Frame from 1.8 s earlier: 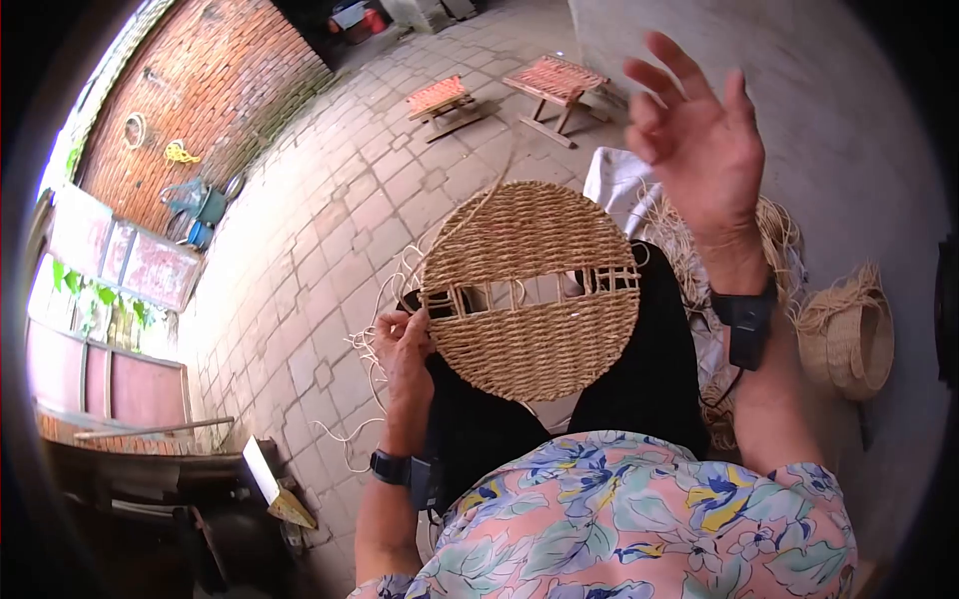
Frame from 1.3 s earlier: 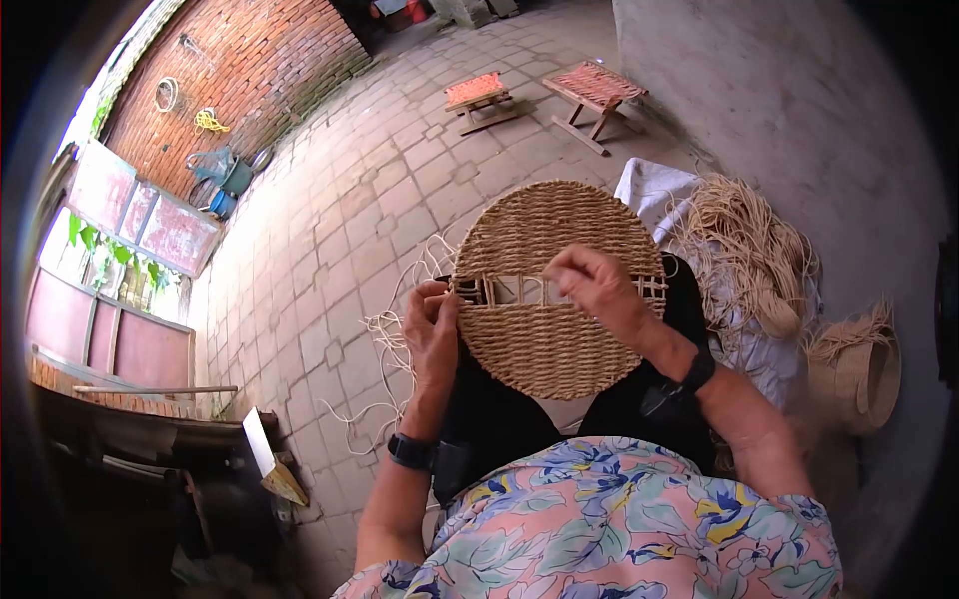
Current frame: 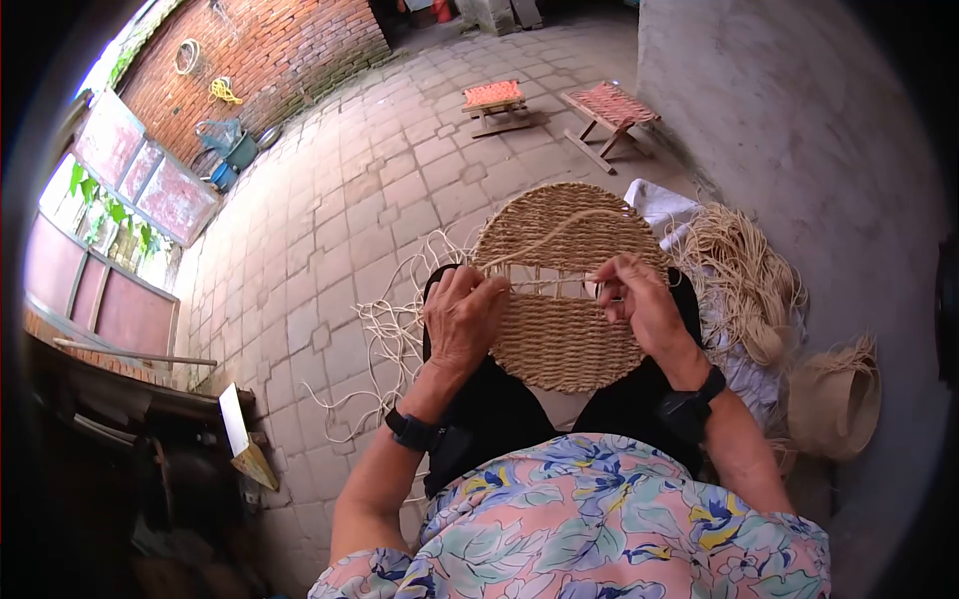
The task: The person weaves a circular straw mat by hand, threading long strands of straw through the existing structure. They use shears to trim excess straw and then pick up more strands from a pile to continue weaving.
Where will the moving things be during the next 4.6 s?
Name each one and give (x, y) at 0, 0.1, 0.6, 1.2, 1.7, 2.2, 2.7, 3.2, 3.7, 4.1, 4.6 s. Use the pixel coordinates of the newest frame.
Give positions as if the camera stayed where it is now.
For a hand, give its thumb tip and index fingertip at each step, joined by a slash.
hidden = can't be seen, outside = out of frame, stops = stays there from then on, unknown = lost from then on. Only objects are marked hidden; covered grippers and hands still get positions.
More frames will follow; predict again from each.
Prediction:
short twisted straw strand: (577, 220) (586, 270) (555, 234) (553, 244) (521, 264) (572, 270) (590, 250) (567, 258) (576, 256) (565, 265) (606, 276)
left hand: (500, 294)/(499, 287) (507, 290)/(508, 284) (516, 285)/(514, 283) (506, 292)/(513, 287) (515, 294)/(519, 288) (514, 296)/(521, 287) (562, 286)/(560, 285) (562, 283)/(563, 272) (573, 275)/(567, 276) (543, 280)/(546, 266) (522, 293)/(527, 289)
right hand: (617, 260)/(600, 273) (632, 256)/(612, 263) (536, 260)/(528, 257) (525, 284)/(531, 273) (531, 284)/(535, 271) (596, 278)/(587, 279) (616, 263)/(609, 264) (583, 279)/(581, 274) (589, 287)/(583, 262) (584, 286)/(579, 252) (650, 283)/(649, 288)

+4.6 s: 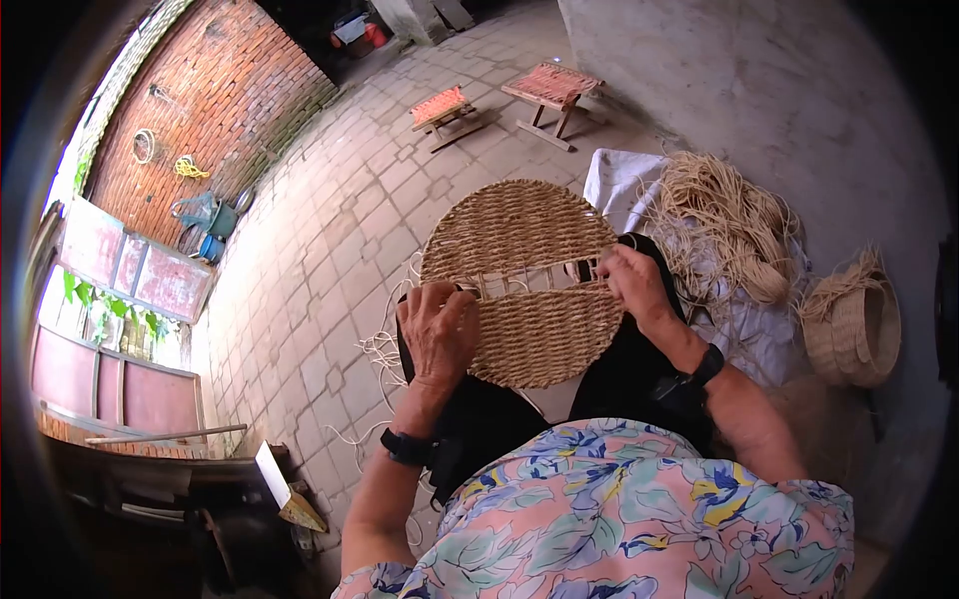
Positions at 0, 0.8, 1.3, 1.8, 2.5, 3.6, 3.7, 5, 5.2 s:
round woven straw mat: (523, 282) (529, 280) (530, 278) (528, 278) (530, 279) (543, 277) (557, 274) (549, 276) (547, 276)
short twisted straw strand: (554, 265) (591, 241) (583, 242) (559, 225) (592, 237) (649, 262) (662, 254) (620, 269) (616, 269)
left hand: (471, 304)/(473, 299) (557, 282)/(558, 280) (563, 290)/(562, 285) (561, 282)/(557, 276) (567, 268)/(565, 260) (601, 267)/(606, 257) (625, 257)/(627, 242) (608, 268)/(602, 270) (609, 272)/(603, 271)
right hand: (600, 260)/(603, 265) (602, 248)/(595, 248) (587, 241)/(608, 254) (563, 257)/(572, 255) (588, 271)/(575, 242) (680, 242)/(661, 256) (685, 238)/(666, 248) (633, 278)/(631, 275) (628, 277)/(627, 275)

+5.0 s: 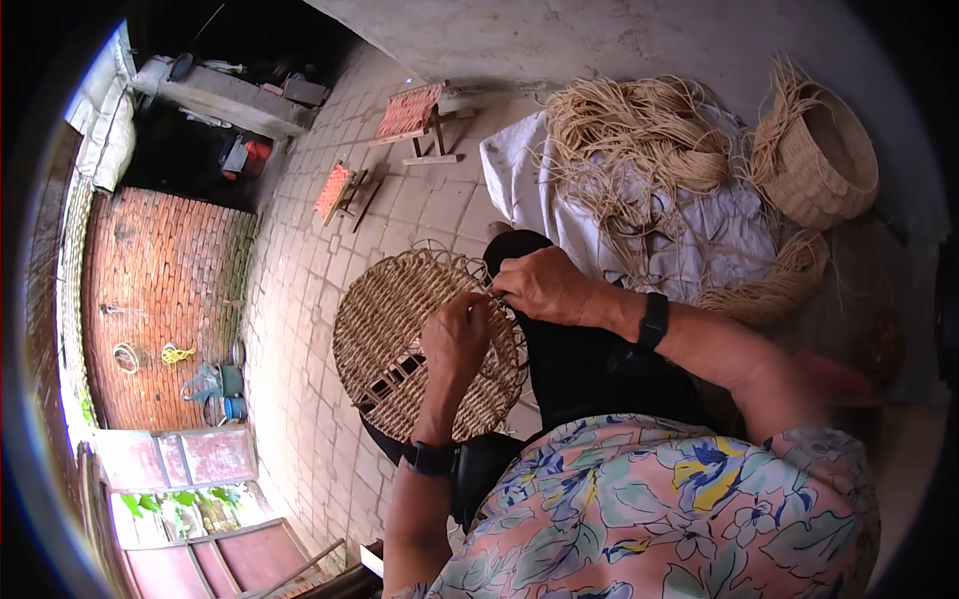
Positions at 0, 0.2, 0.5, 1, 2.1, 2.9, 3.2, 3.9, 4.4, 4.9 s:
round woven straw mat: (430, 343) (430, 343) (430, 345) (429, 346) (427, 346) (420, 351) (420, 351) (420, 349) (411, 356) (406, 363)
short twisted straw strand: (491, 294) (490, 294) (507, 286) (525, 272) (483, 303) (498, 303) (496, 324) (473, 291) (439, 313) (436, 348)
left hand: (478, 302)/(479, 303) (483, 304)/(484, 301) (454, 304)/(456, 297) (461, 337)/(462, 329) (460, 310)/(452, 319) (474, 311)/(472, 308) (459, 323)/(449, 292) (457, 312)/(450, 265) (412, 349)/(413, 334) (457, 367)/(440, 358)
right hand: (508, 295)/(505, 293) (503, 296)/(503, 294) (537, 273)/(541, 268) (559, 255)/(544, 236) (511, 298)/(498, 290) (486, 302)/(478, 295) (488, 305)/(474, 304) (474, 296)/(472, 284) (464, 287)/(466, 284) (440, 339)/(437, 336)

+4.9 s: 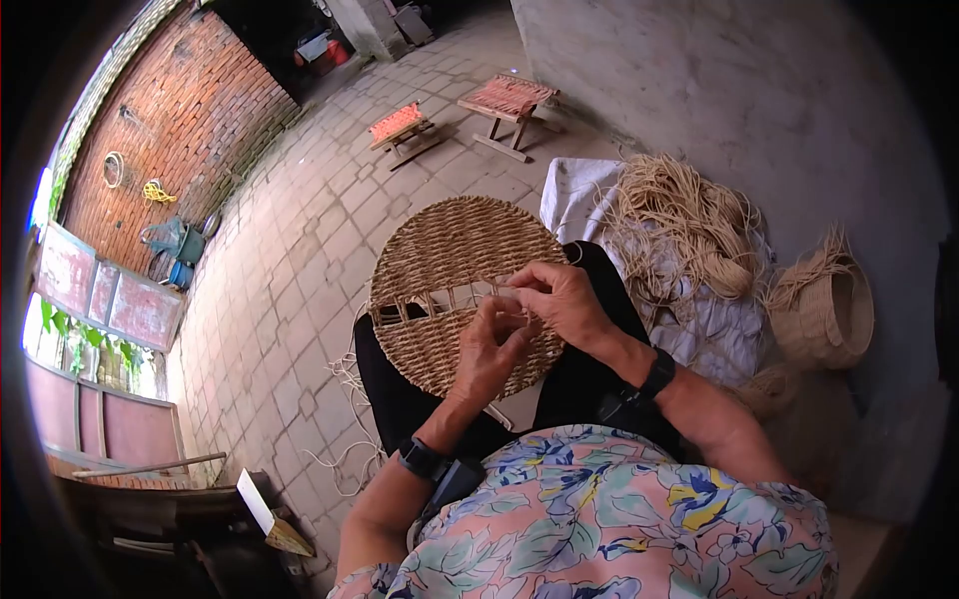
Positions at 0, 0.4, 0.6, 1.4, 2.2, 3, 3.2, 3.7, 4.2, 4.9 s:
short twisted straw strand: (509, 297) (509, 285) (508, 284) (472, 302) hidden hidden hidden hidden hidden hidden
long twisted straw strand: hidden hidden hidden hidden hidden hidden hidden hidden (651, 346) (620, 333)
left hand: (519, 324)/(506, 308) (480, 304)/(503, 267) (480, 299)/(502, 264) (412, 319)/(419, 313) (436, 310)/(445, 288) (429, 309)/(445, 286) (412, 324)/(426, 310) (411, 321)/(413, 323) (401, 327)/(399, 326) (400, 323)/(397, 325)
right hand: (520, 290)/(517, 287) (523, 287)/(524, 284) (517, 291)/(522, 285) (537, 302)/(518, 296) (488, 302)/(489, 293) (493, 290)/(490, 285) (506, 292)/(496, 286) (492, 307)/(468, 298) (679, 279)/(680, 284) (621, 334)/(622, 337)

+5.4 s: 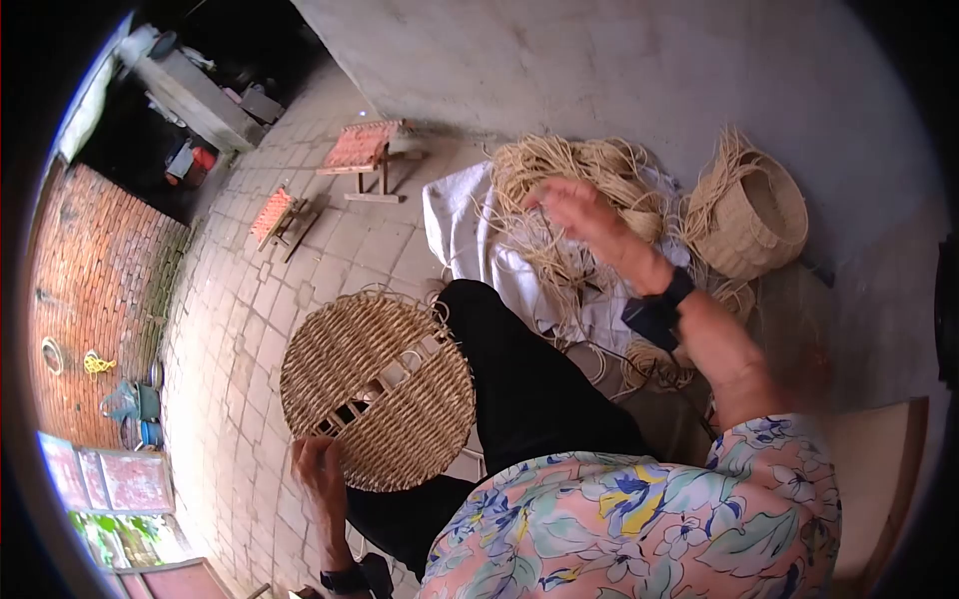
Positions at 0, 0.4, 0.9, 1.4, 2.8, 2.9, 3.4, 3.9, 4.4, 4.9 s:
long twisted straw strand: (541, 225) (453, 394) (311, 324) (317, 326) (302, 304) (310, 324) (474, 346) (466, 334) (423, 332) (421, 345)
black metal shears: hidden hidden hidden hidden (625, 222) (619, 204) (544, 274) (530, 341) (508, 283) (511, 289)
left hand: (330, 448)/(329, 447) (352, 421)/(327, 391) (348, 292)/(395, 309) (234, 329)/(267, 330) (267, 336)/(271, 313) (290, 328)/(296, 310) (496, 287)/(484, 258) (497, 277)/(490, 281) (486, 296)/(492, 312) (483, 309)/(490, 308)
right hand: (541, 195)/(528, 211) outside (531, 154)/(502, 174) (577, 312)/(586, 320) (647, 224)/(648, 229) (647, 205)/(646, 210) (603, 268)/(603, 258) (566, 305)/(569, 302) (551, 275)/(538, 278) (556, 252)/(556, 259)

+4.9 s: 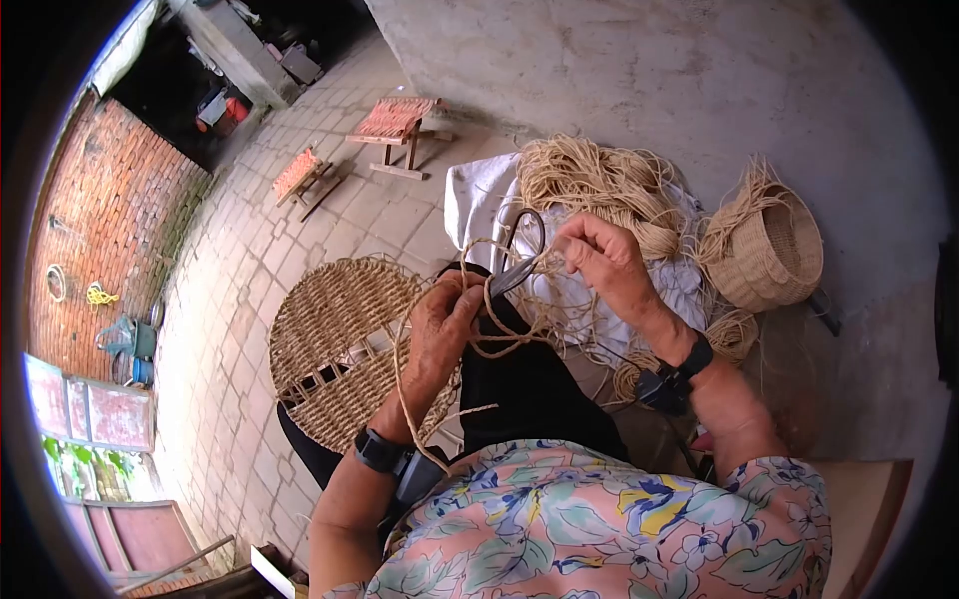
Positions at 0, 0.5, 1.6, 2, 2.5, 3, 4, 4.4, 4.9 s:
long twisted straw strand: (408, 311) (411, 320) (355, 329) (436, 354) (366, 350) (409, 338) (269, 230) (335, 249) (348, 251)
black metal shears: (509, 274) (519, 303) (626, 165) (515, 242) (483, 254) (506, 250) (631, 297) (769, 235) (771, 243)
left hand: (478, 288)/(486, 290) (500, 308)/(510, 305) (395, 274)/(395, 259) (475, 297)/(488, 298) (430, 296)/(465, 304) (474, 287)/(498, 290) (207, 215)/(213, 201) (280, 253)/(289, 238) (297, 273)/(306, 258)
right hand: (558, 243)/(558, 250) (553, 180)/(550, 190) (665, 151)/(640, 160) (544, 177)/(521, 215) (512, 252)/(514, 238) (485, 287)/(475, 227) (643, 316)/(629, 294) (771, 251)/(773, 232) (787, 252)/(785, 233)

